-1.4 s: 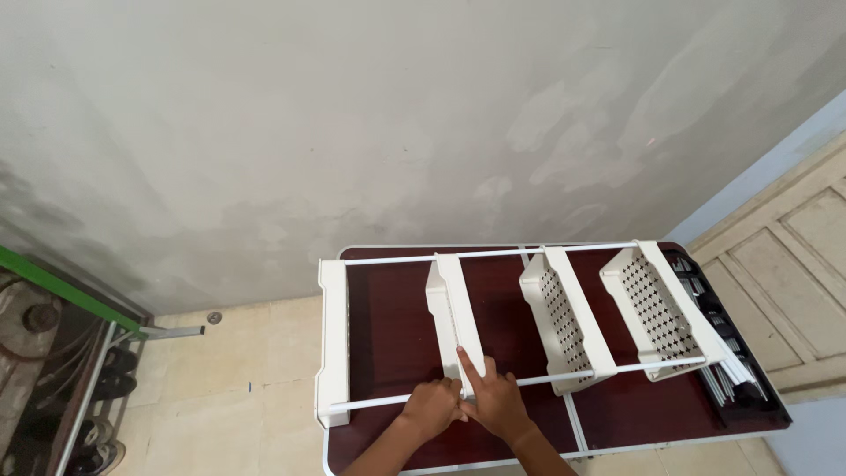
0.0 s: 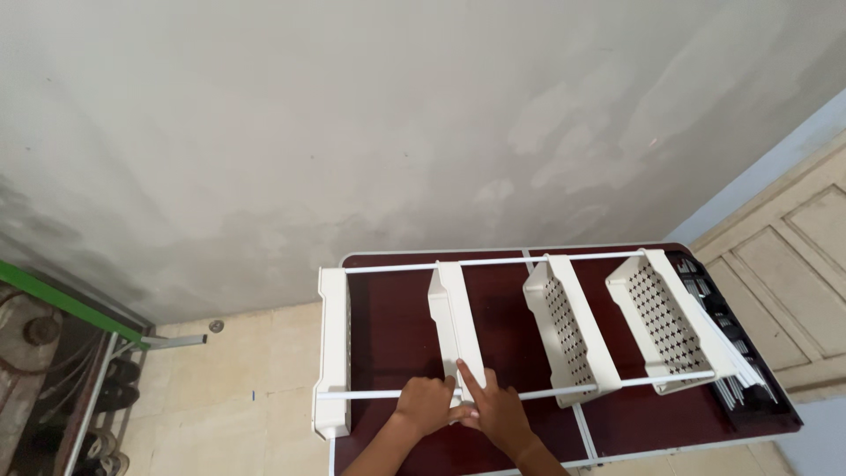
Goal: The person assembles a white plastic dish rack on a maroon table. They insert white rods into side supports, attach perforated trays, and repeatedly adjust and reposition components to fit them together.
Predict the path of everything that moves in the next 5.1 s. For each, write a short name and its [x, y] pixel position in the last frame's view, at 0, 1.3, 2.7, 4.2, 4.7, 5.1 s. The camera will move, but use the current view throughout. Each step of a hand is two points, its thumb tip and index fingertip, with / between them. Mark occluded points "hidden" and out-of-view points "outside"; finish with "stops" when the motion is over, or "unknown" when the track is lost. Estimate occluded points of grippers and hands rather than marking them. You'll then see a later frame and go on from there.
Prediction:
white rod: [389, 394] [515, 332] [663, 292] [703, 333] hidden hidden
left hand: [478, 416]/[442, 392] [588, 372]/[572, 332] [662, 314]/[674, 294] [736, 371]/[710, 341] [733, 370]/[712, 339] [752, 347]/[736, 313]
right hand: [459, 421]/[462, 363] [562, 379]/[560, 371] [674, 354]/[680, 328] [714, 380]/[712, 351] [714, 370]/[719, 348] [734, 353]/[743, 321]

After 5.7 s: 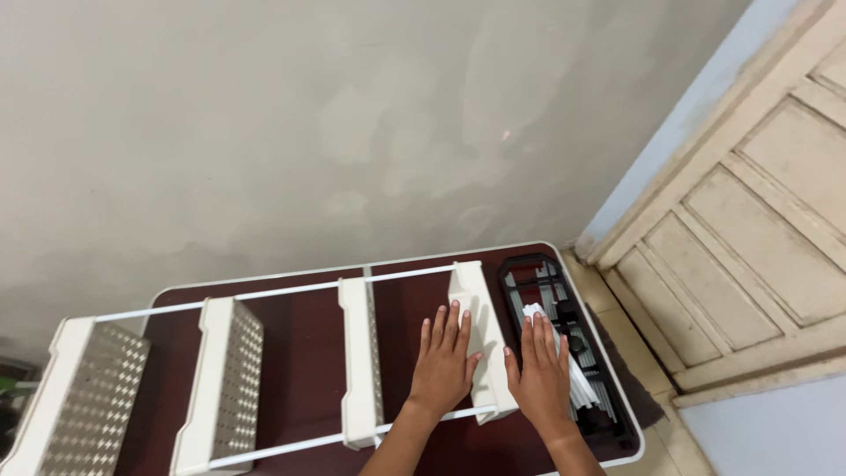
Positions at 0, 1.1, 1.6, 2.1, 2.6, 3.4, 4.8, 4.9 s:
white perforated tray: [82, 399] [82, 399] [82, 399] [82, 399] [82, 399] [82, 399] [135, 390] [135, 391]
white rod: [149, 312] [149, 312] [149, 312] [149, 312] [149, 312] [149, 312] [190, 318] [197, 319]
left hand: [479, 354]/[465, 312] [324, 403]/[305, 366] [273, 395]/[248, 363] [220, 383]/[189, 356] [189, 377]/[157, 346] [131, 366]/[96, 330] [121, 369]/[103, 327] [121, 371]/[104, 327]
right hand: [506, 351]/[528, 319] [367, 384]/[377, 346] [308, 374]/[311, 336] [250, 371]/[250, 334] [225, 365]/[227, 332] [172, 353]/[180, 326] [139, 341]/[150, 319] [147, 341]/[161, 324]

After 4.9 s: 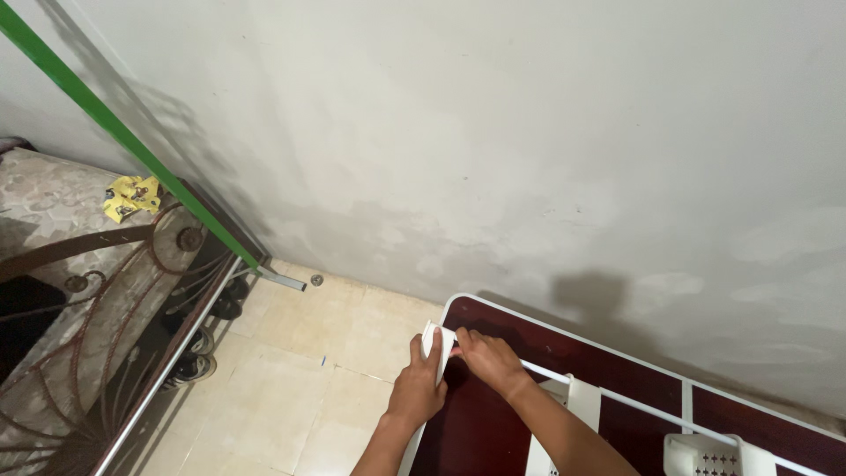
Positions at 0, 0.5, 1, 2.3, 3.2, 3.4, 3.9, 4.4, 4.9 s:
white perforated tray: [422, 393] [419, 392] [417, 390] [414, 390] [411, 386] stops
white rod: [513, 362] [509, 360] [507, 357] [507, 357] [502, 353] stops
left hand: [438, 384]/[436, 331] [435, 381]/[432, 327] [431, 379]/[429, 326] [431, 378]/[429, 325] stops
right hand: [453, 353]/[468, 342] [449, 355]/[465, 339] [453, 344]/[455, 329] [450, 342]/[464, 339] [450, 340]/[460, 332] [453, 337]/[454, 324] [448, 334]/[454, 336] [451, 337]/[454, 324] [446, 334]/[459, 338]

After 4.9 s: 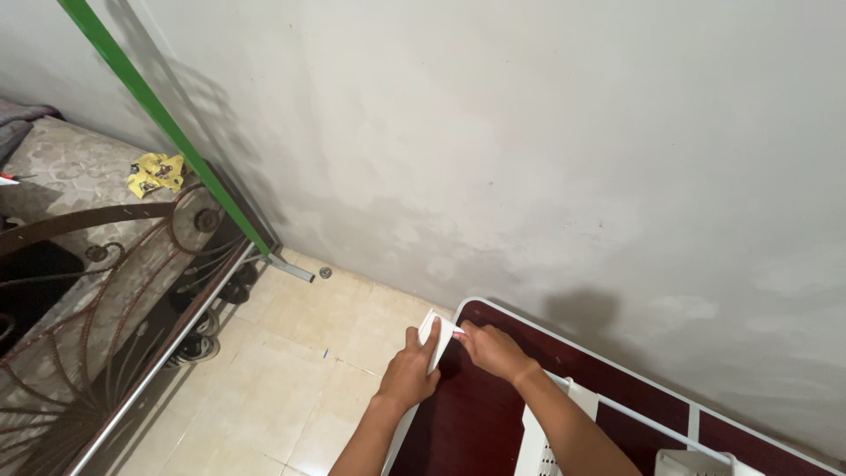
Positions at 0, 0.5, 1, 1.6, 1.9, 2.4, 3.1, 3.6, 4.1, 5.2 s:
white perforated tray: [412, 383] [379, 385] [408, 419] [411, 420] [423, 426] [440, 433] [442, 437] [456, 418] stops
left hand: [433, 375]/[435, 320] [411, 364]/[403, 309] [455, 411]/[462, 358] [470, 430]/[481, 392] [480, 458]/[477, 411] outside/[490, 436] [494, 423]/[498, 395] [499, 397]/[508, 359] [526, 379]/[547, 352] [536, 367]/[551, 363]
right hand: [457, 335]/[469, 339] [473, 341]/[474, 343] [477, 347]/[477, 319] [500, 421]/[482, 391] [503, 442]/[478, 411] [507, 460]/[492, 443] [505, 420]/[500, 385] [532, 408]/[551, 373] [544, 417]/[594, 381] [553, 420]/[592, 389]

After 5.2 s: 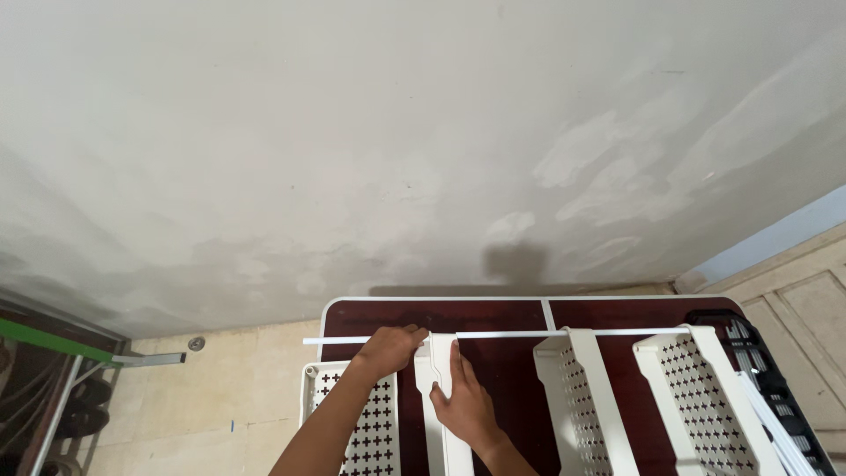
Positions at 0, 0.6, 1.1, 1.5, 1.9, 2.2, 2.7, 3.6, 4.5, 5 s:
white rod: [366, 340] [360, 343] [360, 347] [349, 337] [366, 345] [389, 354] [465, 384] [609, 428] [771, 435] [837, 434]
left hand: [410, 346]/[422, 336] [418, 344]/[422, 339] [415, 353]/[421, 343] [388, 356]/[396, 332] [399, 360]/[420, 332] [386, 358]/[413, 320] [441, 376]/[476, 342] [557, 415]/[600, 391] [709, 449]/[739, 425] outside/[795, 436]
right hand: [436, 388]/[459, 343] [436, 389]/[458, 343] [436, 391]/[458, 343] [431, 389]/[452, 343] [428, 380]/[427, 363] [449, 392]/[449, 373] [508, 405]/[512, 373] [615, 452]/[615, 417] outside/[741, 452] outside/[788, 455]

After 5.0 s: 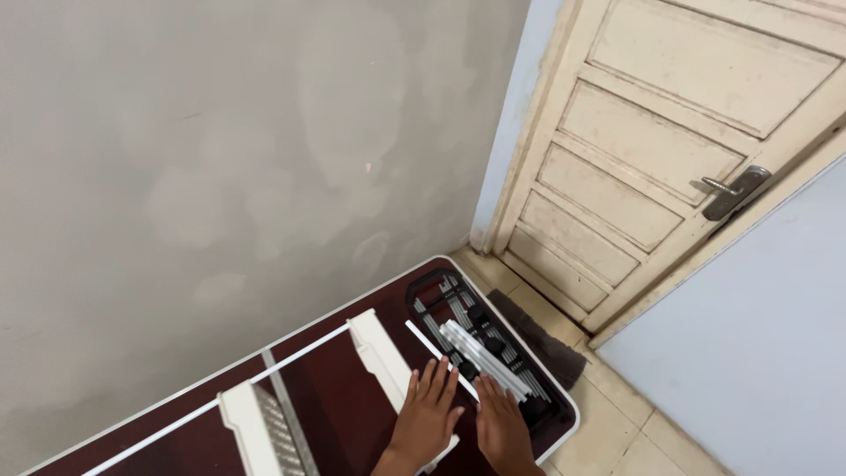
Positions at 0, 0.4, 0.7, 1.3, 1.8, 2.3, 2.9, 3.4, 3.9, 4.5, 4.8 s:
white rod: [444, 361] [476, 358] hidden hidden hidden hidden hidden hidden hidden hidden hidden
left hand: [462, 409]/[454, 369] [494, 404]/[476, 368] [491, 414]/[472, 375] [492, 405]/[474, 367] [456, 385]/[438, 349] [385, 434]/[362, 396] outside outside outside outside outside
right hand: [481, 407]/[480, 381] [503, 394]/[503, 373] [507, 392]/[504, 371] [501, 379]/[503, 354] [488, 363]/[490, 335] [429, 394]/[431, 360] [337, 474]/[338, 433] outside outside outside outside

